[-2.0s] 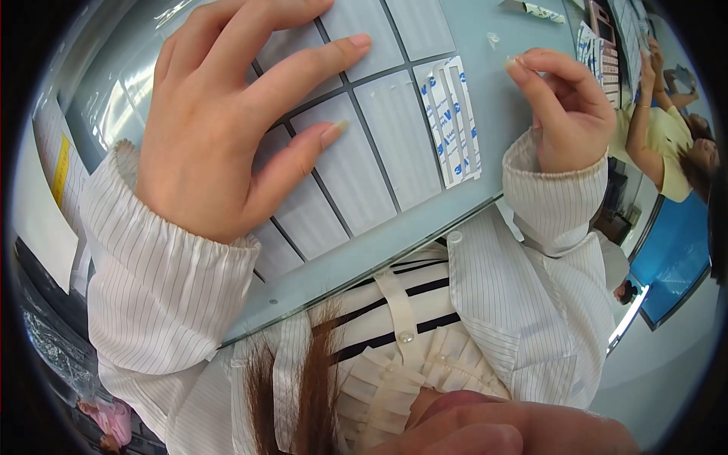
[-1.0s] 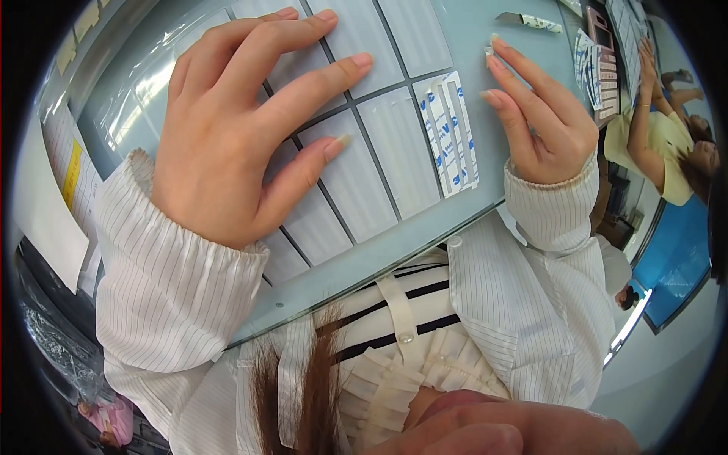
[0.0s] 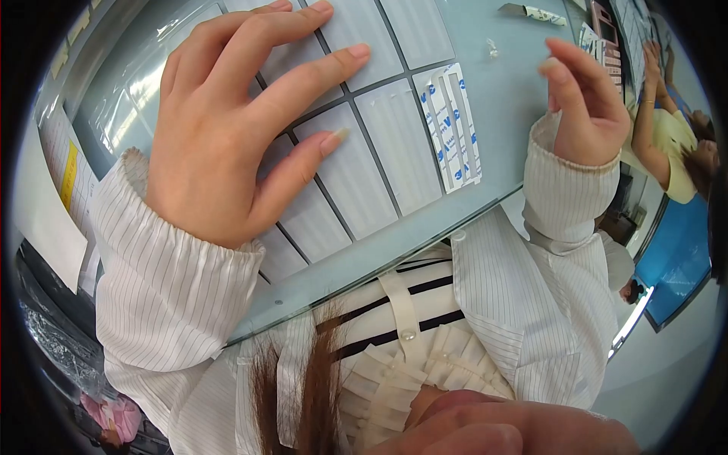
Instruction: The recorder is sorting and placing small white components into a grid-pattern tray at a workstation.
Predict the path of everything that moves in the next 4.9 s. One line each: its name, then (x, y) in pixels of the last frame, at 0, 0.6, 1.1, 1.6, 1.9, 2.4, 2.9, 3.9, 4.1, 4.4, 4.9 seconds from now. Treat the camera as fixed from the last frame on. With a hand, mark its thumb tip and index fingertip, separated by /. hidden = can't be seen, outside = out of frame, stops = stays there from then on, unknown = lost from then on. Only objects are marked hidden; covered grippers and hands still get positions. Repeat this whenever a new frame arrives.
left hand: (292, 127)/(346, 61) (292, 130)/(342, 56) (265, 123)/(307, 47) (266, 128)/(303, 48) (280, 128)/(316, 48) (287, 127)/(319, 46) (264, 128)/(287, 48) (315, 130)/(338, 45) (301, 125)/(321, 42) (334, 131)/(353, 43) (321, 137)/(340, 52)
right hand: (553, 67)/(554, 45) (510, 146)/(495, 121) (461, 198)/(427, 175) (445, 201)/(429, 184) (456, 217)/(441, 191) (458, 220)/(449, 207) (467, 212)/(431, 185) (463, 217)/(432, 191) (466, 214)/(432, 191) (457, 217)/(438, 198) (452, 217)/(426, 197)

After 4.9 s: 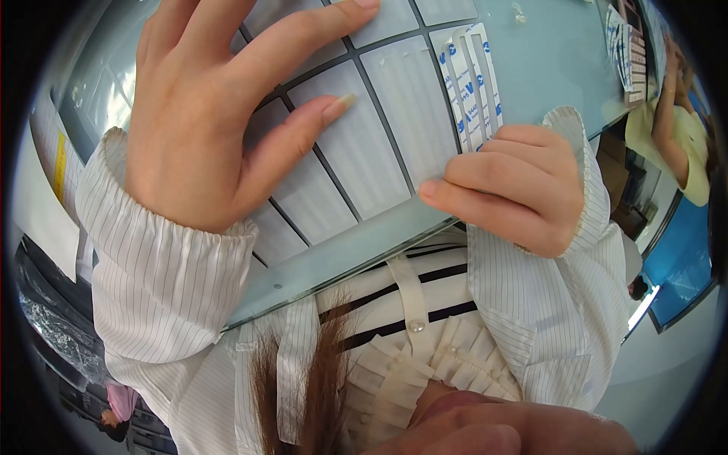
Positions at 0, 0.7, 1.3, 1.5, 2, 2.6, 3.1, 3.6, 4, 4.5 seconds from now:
left hand: (322, 108)/(343, 15) (315, 106)/(344, 14) (307, 111)/(335, 21) (317, 105)/(347, 8) (312, 110)/(341, 19) (318, 108)/(334, 17) (302, 107)/(335, 21) (296, 92)/(349, 11) (290, 84)/(343, 3) (290, 85)/(343, 3)
right hand: (466, 200)/(438, 178) (452, 214)/(432, 182) (467, 198)/(451, 176) (472, 204)/(436, 176) (452, 218)/(433, 184) (462, 206)/(439, 181) (550, 38)/(547, 15) (540, 38)/(528, 17) (548, 42)/(537, 16) (540, 48)/(522, 17)

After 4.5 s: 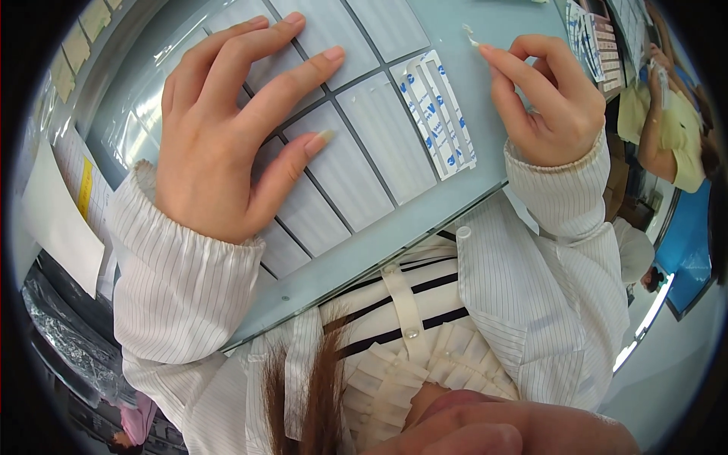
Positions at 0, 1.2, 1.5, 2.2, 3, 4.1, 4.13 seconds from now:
left hand: (290, 134)/(325, 60) (296, 146)/(333, 70) (334, 143)/(332, 33) (339, 211)/(327, 93) (354, 222)/(353, 138) (356, 221)/(362, 131) (355, 221)/(362, 131)
right hand: (506, 68)/(483, 43) (517, 82)/(529, 68) (472, 174)/(474, 161) (416, 136)/(376, 108) (449, 169)/(406, 127) (449, 161)/(418, 125) (446, 157)/(418, 125)

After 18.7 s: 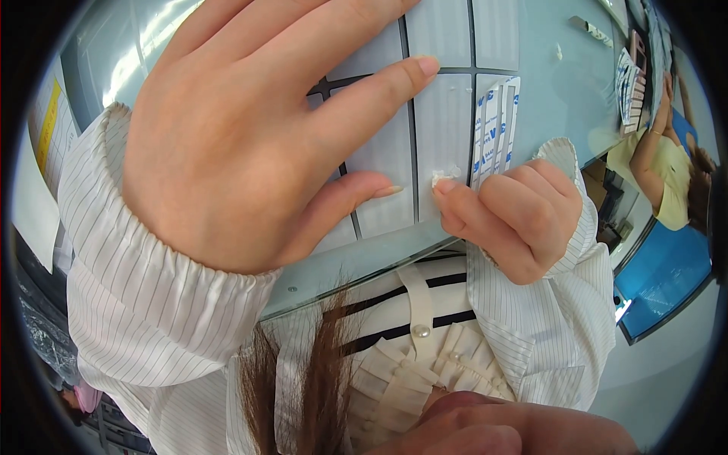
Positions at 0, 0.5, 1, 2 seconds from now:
small white adhesive scrap: (439, 177) (447, 236) (584, 80) (545, 56)
right hand: (458, 185)/(445, 178) (464, 242)/(455, 225) (558, 93)/(581, 80) (551, 68)/(562, 39)

